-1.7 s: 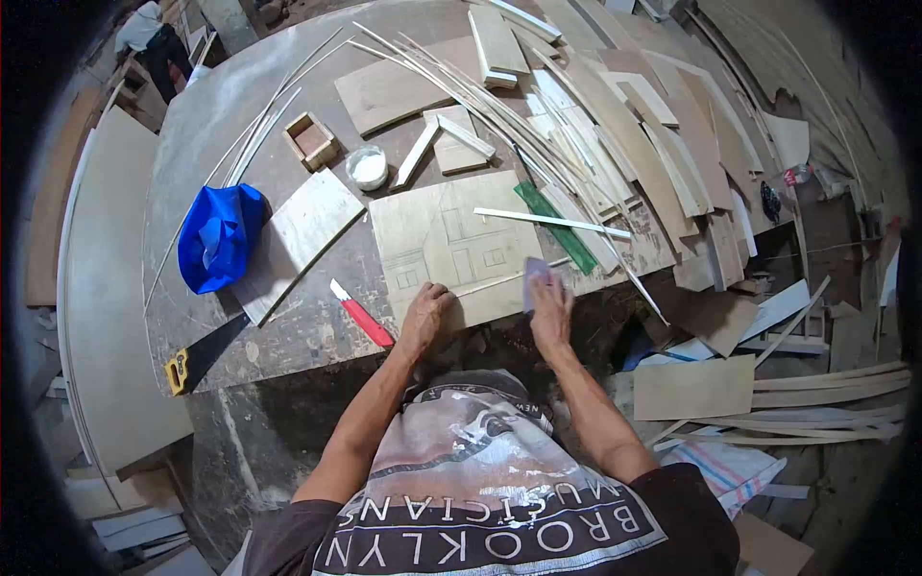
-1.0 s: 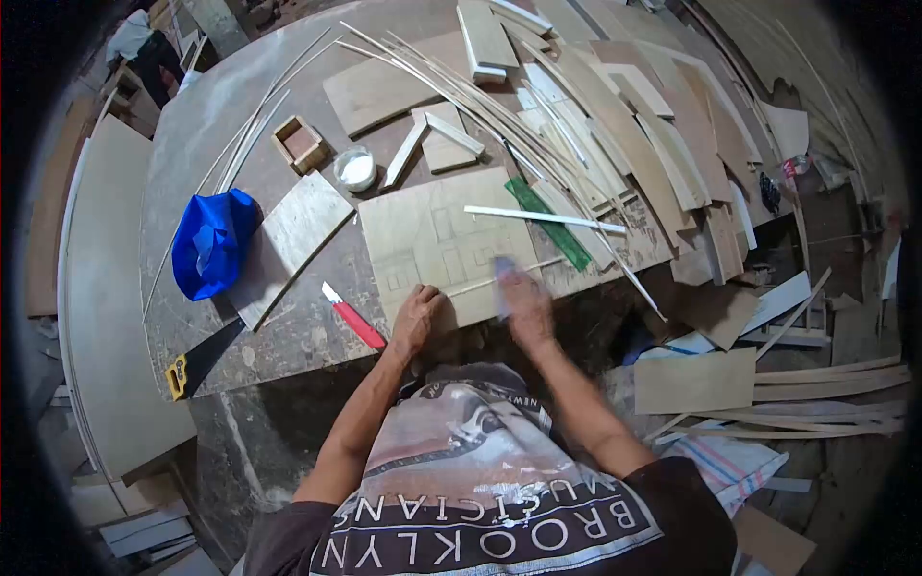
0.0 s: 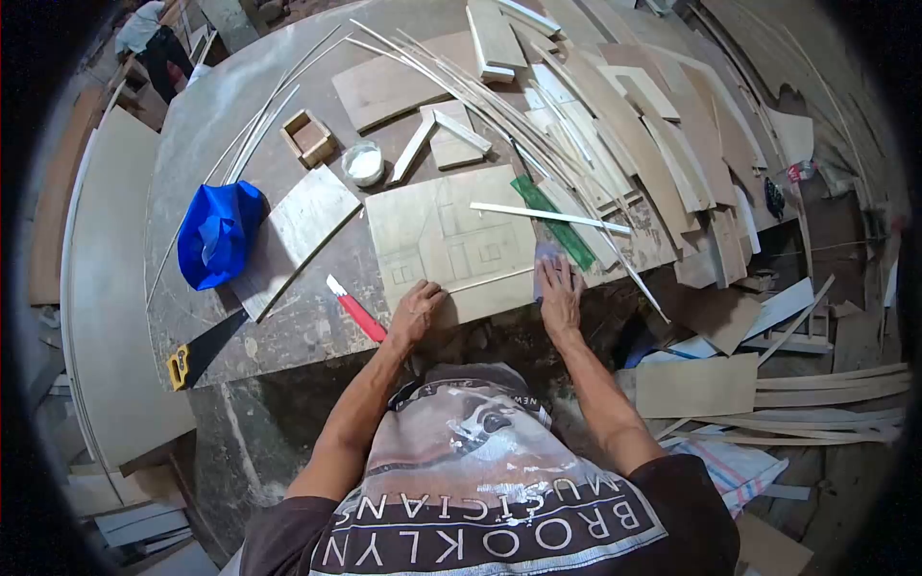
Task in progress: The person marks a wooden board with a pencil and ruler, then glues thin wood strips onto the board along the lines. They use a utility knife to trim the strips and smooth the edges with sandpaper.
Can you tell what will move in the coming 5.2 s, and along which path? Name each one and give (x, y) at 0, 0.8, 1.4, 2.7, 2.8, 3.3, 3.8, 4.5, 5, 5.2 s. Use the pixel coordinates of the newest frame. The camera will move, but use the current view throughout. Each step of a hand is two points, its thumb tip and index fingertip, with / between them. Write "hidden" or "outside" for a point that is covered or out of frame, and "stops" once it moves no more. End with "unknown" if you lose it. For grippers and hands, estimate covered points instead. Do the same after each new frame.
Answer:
purple-grey sandpaper sheet: (547, 266) (503, 272) (565, 266) (489, 284) (483, 285) (521, 270) (565, 259) (523, 279) (570, 270) (542, 269)
long thin wood strip: (497, 279) (479, 278) (479, 266) (451, 292) (450, 292) (446, 294) (459, 291) (497, 280) (509, 277) (495, 269)
left hand: (435, 306)/(444, 294) (414, 304)/(422, 294) (411, 306)/(415, 296) (454, 299)/(461, 287) (456, 301)/(461, 288) (451, 297)/(459, 289) (462, 293)/(469, 285) (456, 299)/(467, 288) (458, 302)/(469, 291) (433, 295)/(437, 286)
right hand: (544, 288)/(539, 261) (513, 294)/(503, 267) (566, 285)/(567, 257) (491, 305)/(475, 280) (486, 306)/(470, 282) (524, 292)/(512, 266) (566, 282)/(561, 252) (526, 300)/(515, 276) (570, 292)/(561, 266) (547, 287)/(540, 261)

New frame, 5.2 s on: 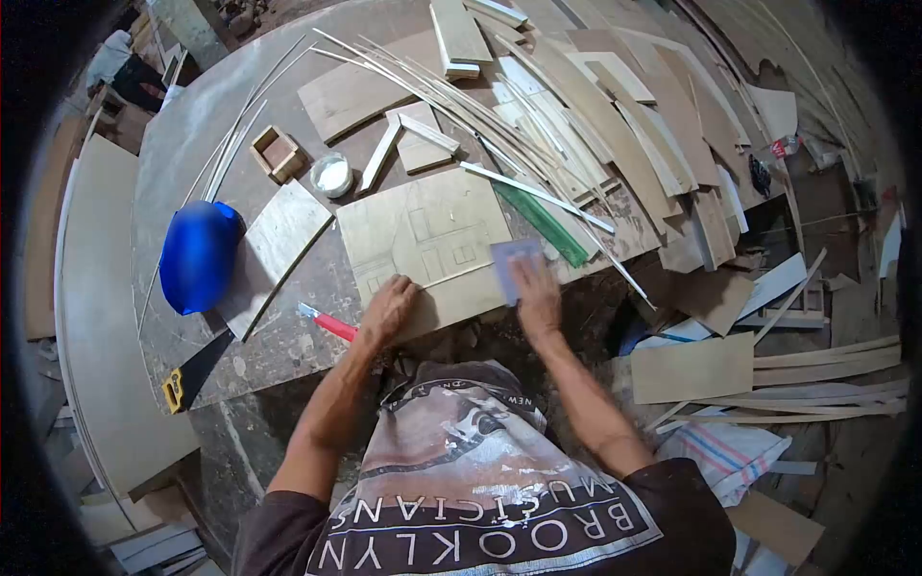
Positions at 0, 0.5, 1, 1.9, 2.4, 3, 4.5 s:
purple-grey sandpaper sheet: (517, 268) (544, 260) (458, 274) (548, 252) (533, 256) stops
long thin wood strip: (470, 271) (465, 272) (448, 276) (462, 272) (436, 275) (473, 255) (438, 294)
left hand: (409, 302)/(413, 292) (396, 305)/(402, 292) (407, 299)/(414, 287) (409, 292)/(408, 285) (421, 290)/(421, 288) (390, 224)/(371, 203) (421, 258)/(410, 227)
right hand: (524, 286)/(515, 259) (548, 278)/(542, 251) (467, 292)/(452, 268) (559, 271)/(553, 244) (485, 258)/(485, 239) (483, 267)/(484, 260) (433, 287)/(431, 270)

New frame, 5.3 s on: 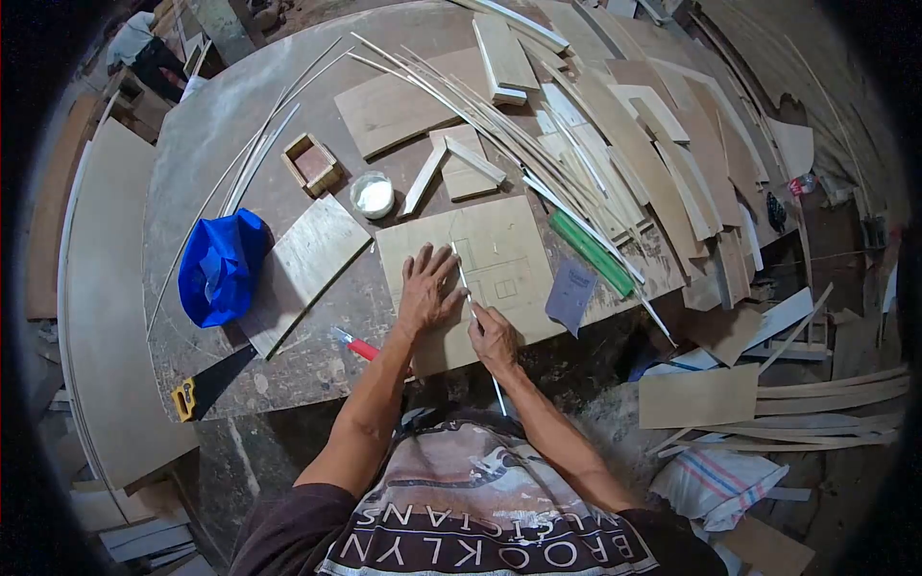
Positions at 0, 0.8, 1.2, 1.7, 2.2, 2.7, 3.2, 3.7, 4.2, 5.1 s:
red utility knife: (362, 347) (362, 347) (362, 347) (362, 347) (362, 347) (370, 348) (501, 370) (487, 241) (471, 237) (476, 254)
left hand: (466, 292)/(454, 257) (449, 284)/(455, 256) (450, 282)/(455, 256) (448, 276)/(454, 257) (451, 279)/(453, 258) (452, 272)/(454, 259) (462, 284)/(452, 284) (464, 288)/(464, 290) stops
right hand: (475, 322)/(474, 303) (474, 328)/(475, 307) (480, 324)/(479, 306) (465, 284)/(470, 280) (462, 276)/(466, 277) (383, 379)/(372, 354) (509, 380)/(500, 379) (501, 255)/(494, 243) (496, 240)/(485, 233) (504, 257)/(490, 249)

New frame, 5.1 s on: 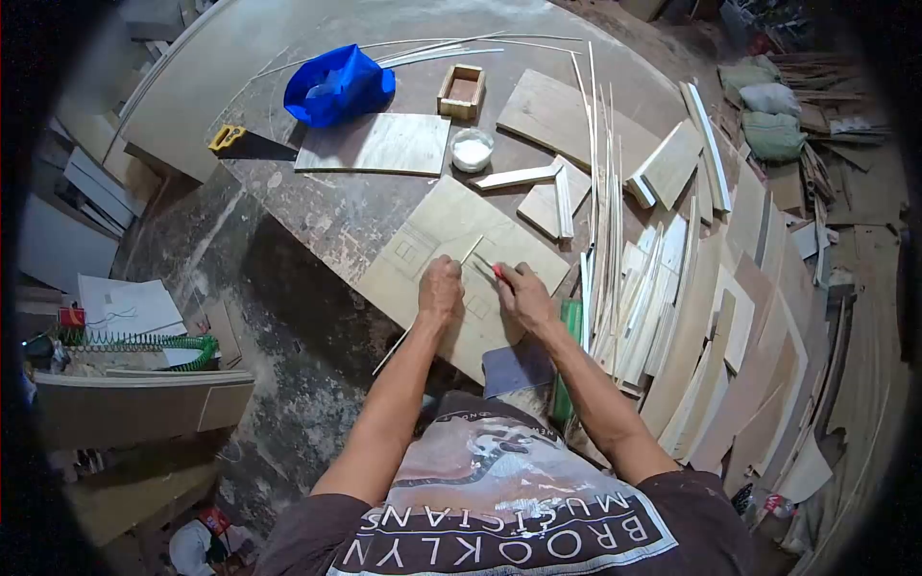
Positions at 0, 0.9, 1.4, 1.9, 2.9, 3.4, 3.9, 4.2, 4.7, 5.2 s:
long thin wood strip: (429, 305) (429, 305) (429, 307) (428, 307) (429, 305) (429, 305) (430, 305) (428, 305) (428, 306) (396, 308)
red utility knife: (496, 269) (485, 276) (485, 278) (506, 278) (485, 276) (482, 278) (479, 279) (477, 274) (476, 275) (448, 281)
left hand: (455, 274)/(454, 276) (460, 270)/(455, 268) (462, 276)/(464, 267) (454, 280)/(463, 266) (458, 276)/(462, 269) (459, 276)/(463, 268) (459, 279)/(463, 271) (458, 276)/(461, 269) (460, 277)/(462, 268) (429, 282)/(428, 277)
right hand: (501, 282)/(500, 268) (490, 288)/(492, 279) (491, 292)/(490, 278) (509, 292)/(508, 272) (493, 296)/(491, 273) (489, 302)/(490, 273) (492, 301)/(490, 269) (492, 298)/(491, 269) (483, 293)/(489, 265) (458, 308)/(458, 272)

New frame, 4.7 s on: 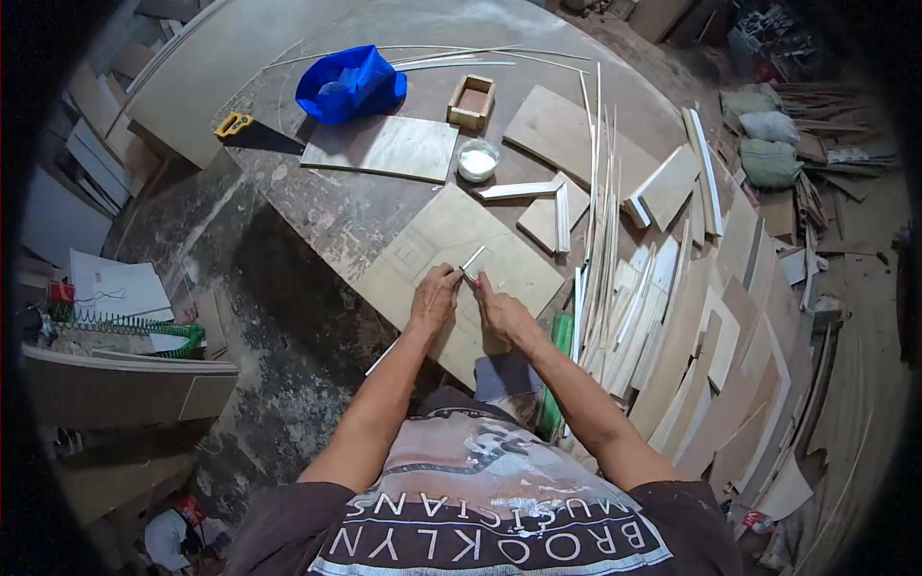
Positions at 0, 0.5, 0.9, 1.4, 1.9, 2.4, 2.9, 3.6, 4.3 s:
long thin wood strip: (425, 310) (393, 310) (344, 292) (340, 287) (341, 289) (341, 287) (340, 286) (349, 298) (377, 294)
red utility knife: (473, 282) (445, 287) (394, 271) (386, 266) (386, 265) (387, 264) (388, 267) (395, 272) (403, 257)
left hand: (459, 283)/(460, 275) (427, 286)/(427, 282) (381, 264)/(376, 262) (374, 258)/(374, 257) (373, 257)/(375, 255) (373, 255)/(374, 254) (375, 258)/(374, 254) (384, 263)/(382, 262) (390, 198)/(394, 197)
right hand: (480, 301)/(486, 274) (454, 313)/(456, 278) (400, 295)/(402, 261) (396, 294)/(398, 256) (393, 288)/(399, 260) (392, 286)/(398, 261) (393, 291)/(400, 263) (399, 296)/(406, 271) (378, 269)/(386, 266)

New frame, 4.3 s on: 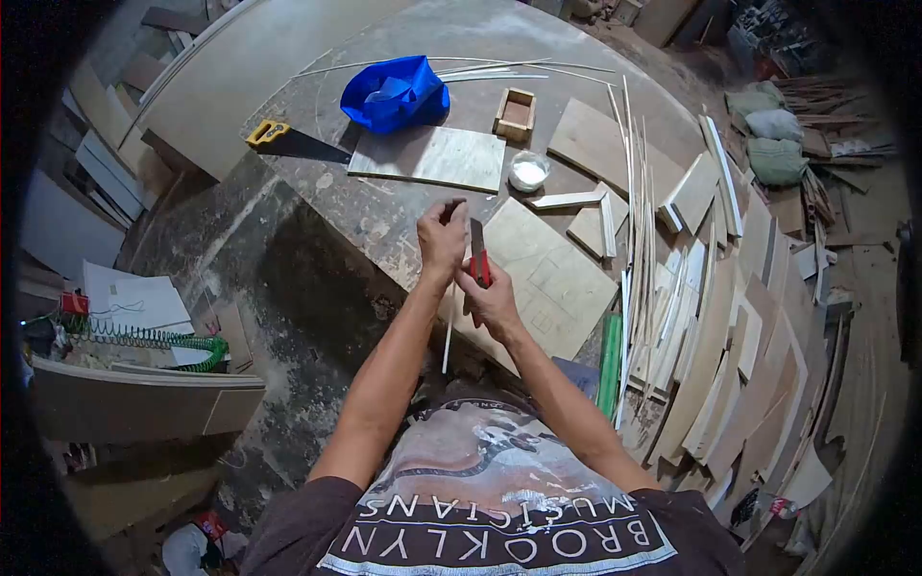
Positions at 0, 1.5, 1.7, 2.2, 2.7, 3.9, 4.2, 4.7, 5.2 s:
long thin wood strip: (452, 300) (420, 169) (417, 164) hidden hidden (370, 164) stops
red utility knife: (481, 264) (472, 181) (466, 180) (458, 183) (456, 188) (435, 186) stops
left hand: (465, 206)/(466, 206) (449, 161)/(449, 157) (442, 166)/(444, 158) (446, 167)/(449, 149) (447, 171)/(450, 152) (412, 176)/(424, 167) stops
right hand: (457, 274)/(462, 272) (464, 187)/(469, 186) (458, 186)/(464, 185) (453, 185)/(459, 185) (450, 190)/(456, 192) (428, 192)/(438, 186) stops

